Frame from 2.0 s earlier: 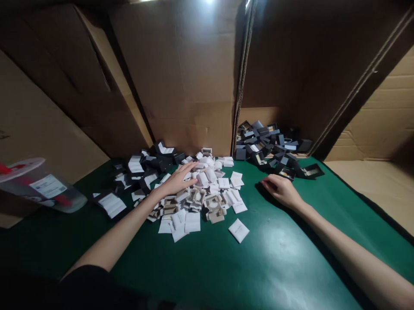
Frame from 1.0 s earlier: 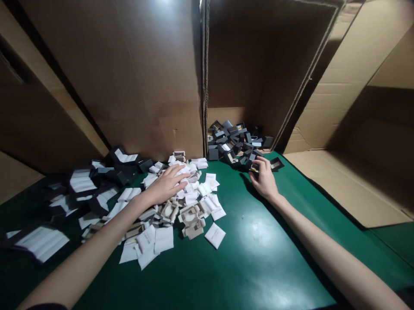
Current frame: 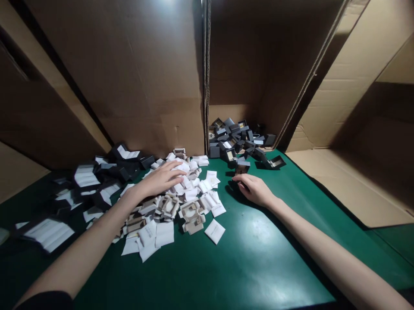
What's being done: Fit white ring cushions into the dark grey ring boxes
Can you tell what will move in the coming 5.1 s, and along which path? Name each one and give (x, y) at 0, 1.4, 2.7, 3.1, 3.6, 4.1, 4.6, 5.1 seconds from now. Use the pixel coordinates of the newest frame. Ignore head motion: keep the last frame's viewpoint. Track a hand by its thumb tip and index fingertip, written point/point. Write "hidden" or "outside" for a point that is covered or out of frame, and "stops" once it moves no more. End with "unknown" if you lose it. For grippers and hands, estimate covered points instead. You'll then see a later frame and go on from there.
dark grey ring box: (242, 170) (241, 171) (238, 173) (225, 180) (232, 178) stops
white lid pad: hidden hidden (177, 164) (208, 168) (227, 184) (228, 187) (228, 186) (241, 175)
left hand: (183, 178)/(186, 175) (171, 172)/(179, 172) (173, 167)/(179, 159) (199, 177)/(206, 161) (228, 191)/(237, 182) (222, 191)/(229, 189) (223, 191)/(228, 192) (253, 233)/(272, 233)
right hand: (241, 184)/(233, 181) (247, 181)/(242, 182) (244, 183)/(239, 185) (233, 192)/(226, 191) (242, 187)/(241, 188) (237, 192)/(230, 192) (239, 194)/(228, 193) (252, 185)/(241, 181)

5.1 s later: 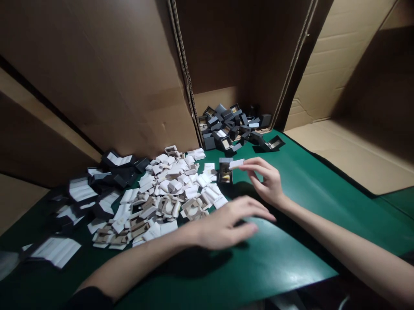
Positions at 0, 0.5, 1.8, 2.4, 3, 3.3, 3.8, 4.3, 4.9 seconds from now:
dark grey ring box: (225, 171) (225, 171) (236, 174) (234, 171) (234, 174) (235, 175) (235, 175) (236, 173) (237, 172)
white lid pad: (237, 164) (250, 154) (242, 169) (229, 186) (233, 191) (239, 178) (237, 178) stops
left hand: (254, 222)/(273, 219) (243, 216)/(248, 196) (240, 205)/(244, 187) (238, 205)/(239, 194) (238, 206)/(237, 196) (238, 205)/(243, 189) (238, 204)/(243, 191) (238, 204)/(241, 192) (237, 204)/(238, 197)
right hand: (249, 172)/(237, 170) (255, 162)/(247, 159) (249, 177)/(243, 178) (237, 192)/(230, 193) (237, 183)/(234, 177) (245, 172)/(241, 173) (243, 173)/(242, 175) (242, 173)/(242, 177) (243, 178)/(239, 180)

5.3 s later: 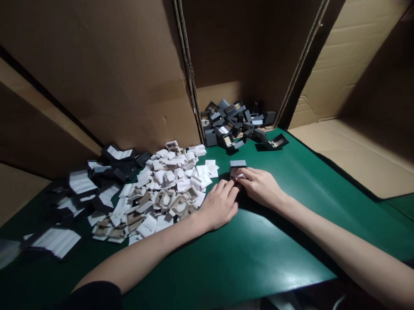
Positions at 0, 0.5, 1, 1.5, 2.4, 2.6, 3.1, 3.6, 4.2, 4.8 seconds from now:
dark grey ring box: (238, 170) (238, 170) (237, 172) (240, 174) (238, 186) (240, 178) (245, 187) (241, 186) (241, 182) (242, 186)
white lid pad: (237, 173) (236, 173) (237, 173) (239, 177) (240, 177) (240, 178) (246, 183) (241, 183) hidden hidden
flat white pad: hidden hidden hidden hidden (208, 160) (232, 147) (268, 154) (255, 162) (239, 180) (241, 181)
left hand: (237, 203)/(237, 194) (237, 204)/(237, 194) (237, 205)/(237, 194) (236, 204)/(240, 191) (236, 206)/(241, 189) (234, 203)/(241, 193) (231, 200)/(244, 199) (232, 198)/(246, 192) stops
right hand: (243, 180)/(236, 180) (244, 182)/(235, 179) (246, 182)/(238, 181) (256, 183)/(242, 182) (208, 162)/(204, 155) (234, 149)/(233, 142) (269, 156)/(272, 156) (259, 168)/(261, 155) (242, 182)/(243, 182) (246, 175)/(248, 177)

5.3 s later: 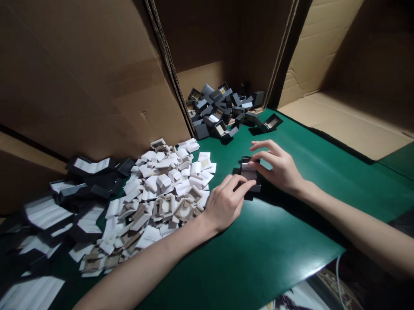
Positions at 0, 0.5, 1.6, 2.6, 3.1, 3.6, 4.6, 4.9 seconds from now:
dark grey ring box: (250, 177) (251, 179) (250, 188) (249, 177) (248, 176) (239, 166) (237, 163) (236, 164)
white lid pad: hidden hidden hidden (248, 172) (247, 171) (239, 161) (236, 160) (236, 160)
white ring cushion: hidden hidden hidden (266, 146) (260, 145) (259, 150) (242, 172) (239, 173)
left hand: (239, 192)/(256, 181) (241, 195)/(259, 185) (242, 197)/(253, 189) (239, 196)/(252, 190) (240, 194)/(252, 189) (234, 182)/(244, 179) (233, 182)/(234, 177) (235, 183)/(235, 170)
right hand: (253, 162)/(252, 164) (249, 163)/(242, 160) (209, 175)/(207, 179) (263, 137)/(263, 138) (263, 148)/(260, 146) (261, 157)/(258, 149) (246, 179)/(239, 172) (243, 179)/(235, 172)

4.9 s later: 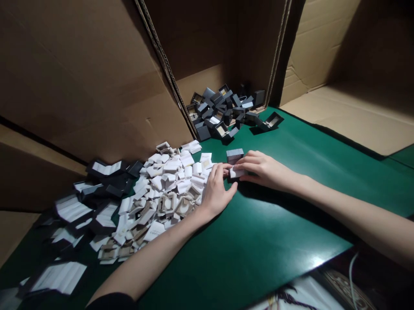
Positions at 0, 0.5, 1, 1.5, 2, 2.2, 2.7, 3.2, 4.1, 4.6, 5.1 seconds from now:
dark grey ring box: (235, 164) (237, 171) (235, 173) (238, 168) (238, 168) (240, 168) (239, 162) (239, 163) stops
left hand: (234, 182)/(234, 169) (239, 182)/(235, 171) (231, 182)/(233, 179) (232, 181)/(235, 180) (232, 180)/(235, 183) (235, 180)/(235, 185) (238, 185)/(243, 174) (235, 185)/(243, 176) (237, 187)/(242, 173) (236, 187)/(242, 174) (237, 189)/(246, 176)
right hand: (241, 178)/(233, 172) (244, 173)/(235, 173) (239, 176)/(238, 176) (239, 173)/(239, 173) (239, 174)/(239, 174) (240, 178)/(241, 176) (247, 165)/(245, 166) (253, 165)/(244, 174) (249, 163)/(243, 170) (254, 163)/(246, 172) (257, 166)/(245, 174)

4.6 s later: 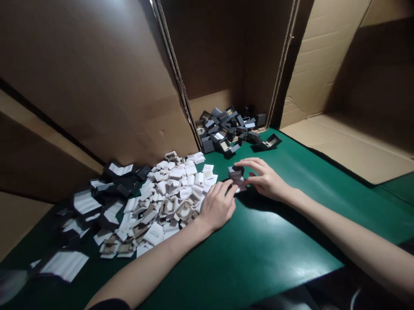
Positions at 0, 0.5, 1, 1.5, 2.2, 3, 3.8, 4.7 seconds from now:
dark grey ring box: (237, 177) (237, 179) (235, 177) (234, 176) (235, 177) (236, 182) (166, 170) hidden
white ring cushion: (240, 187) (241, 188) hidden hidden hidden (237, 189) (172, 175) hidden
left hand: (233, 199)/(239, 187) (234, 201)/(243, 190) (234, 202)/(241, 191) (234, 202)/(242, 191) (234, 203)/(241, 192) (235, 202)/(241, 194) (160, 164)/(164, 157) (109, 162)/(94, 144)
right hand: (250, 178)/(243, 186) (253, 181)/(242, 188) (242, 189)/(240, 189) (242, 192)/(241, 190) (242, 190)/(239, 189) (242, 195)/(239, 193) (239, 204)/(238, 207) (237, 202)/(238, 204)

